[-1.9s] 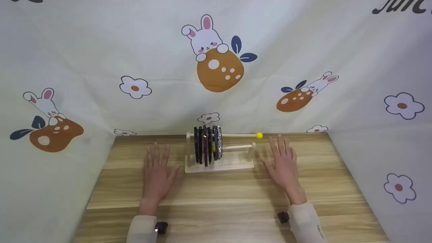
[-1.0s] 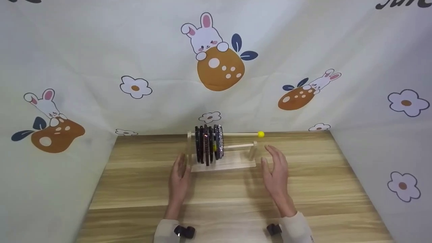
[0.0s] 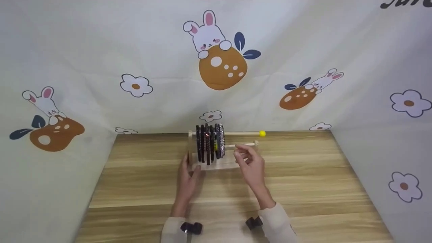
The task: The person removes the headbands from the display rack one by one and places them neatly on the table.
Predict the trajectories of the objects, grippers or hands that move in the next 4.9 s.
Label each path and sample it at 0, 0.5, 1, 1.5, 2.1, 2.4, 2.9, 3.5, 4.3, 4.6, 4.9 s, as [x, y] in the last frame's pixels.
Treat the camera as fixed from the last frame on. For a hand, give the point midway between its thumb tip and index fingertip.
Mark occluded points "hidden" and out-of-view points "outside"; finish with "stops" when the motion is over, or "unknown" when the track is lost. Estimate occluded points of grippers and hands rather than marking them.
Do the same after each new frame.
silver rhinestone headband: [222, 139] [222, 139] [222, 139] [222, 138] [225, 139] [227, 139] [230, 139] [232, 140] [236, 139] [239, 138] [242, 136]
right hand: [232, 151] [223, 148] [220, 147] [221, 147] [224, 146] [227, 145] [232, 143] [235, 141] [240, 141] [241, 140] [244, 139]

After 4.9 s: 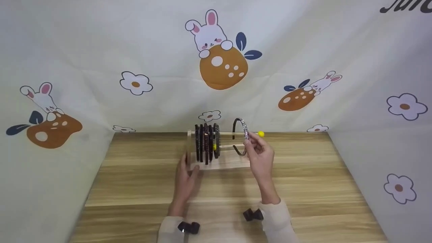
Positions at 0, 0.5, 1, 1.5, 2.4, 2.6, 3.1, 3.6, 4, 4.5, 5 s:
silver rhinestone headband: [241, 136] [247, 135] [255, 133] [260, 133] [268, 134] [272, 134] [276, 138] [278, 143] [279, 146] [275, 148] [272, 149]
right hand: [243, 139] [251, 138] [258, 138] [263, 136] [269, 140] [272, 142] [275, 147] [280, 152] [279, 156] [276, 163] [273, 164]

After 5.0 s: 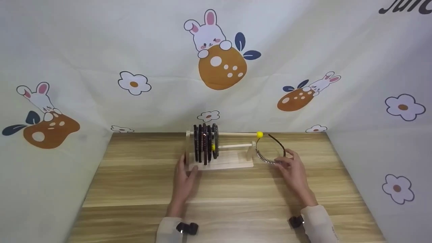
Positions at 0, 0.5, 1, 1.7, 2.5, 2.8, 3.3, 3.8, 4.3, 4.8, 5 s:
right hand: [272, 165] [271, 167] [269, 170] [269, 170] [269, 160] [268, 155] [263, 151] [254, 149] [242, 149] [232, 149] [226, 149]

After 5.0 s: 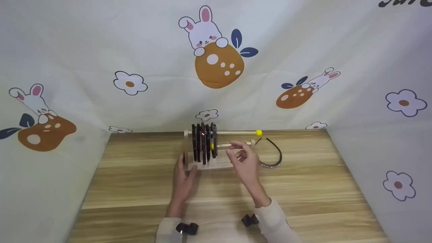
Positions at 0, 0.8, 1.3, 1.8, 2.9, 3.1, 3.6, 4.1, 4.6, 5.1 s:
dark gray beaded headband: [214, 140] [214, 140] [214, 140] [215, 139] [219, 139] [220, 139] [223, 138] [226, 138] [229, 137] [232, 137]
right hand: [225, 148] [216, 146] [213, 146] [212, 147] [218, 144] [219, 144] [224, 142] [227, 143] [230, 142] [233, 141]

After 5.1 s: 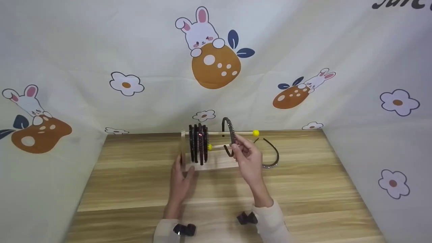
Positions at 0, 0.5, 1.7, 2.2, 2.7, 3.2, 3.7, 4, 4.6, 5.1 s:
dark gray beaded headband: [229, 137] [236, 133] [253, 130] [258, 130] [266, 133] [269, 137] [273, 139] [276, 141] [284, 142] [291, 142]
right hand: [230, 141] [236, 140] [253, 139] [257, 139] [263, 144] [268, 148] [275, 150] [278, 151] [286, 156] [292, 159]

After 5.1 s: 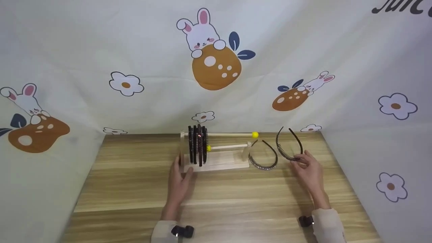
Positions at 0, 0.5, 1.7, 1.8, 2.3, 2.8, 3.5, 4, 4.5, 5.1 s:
dark gray beaded headband: [290, 144] [294, 147] [291, 154] stops
right hand: [290, 161] [296, 163] [295, 169] [294, 169] [295, 169] [297, 164] [290, 156] [279, 153] [267, 152] [254, 151]

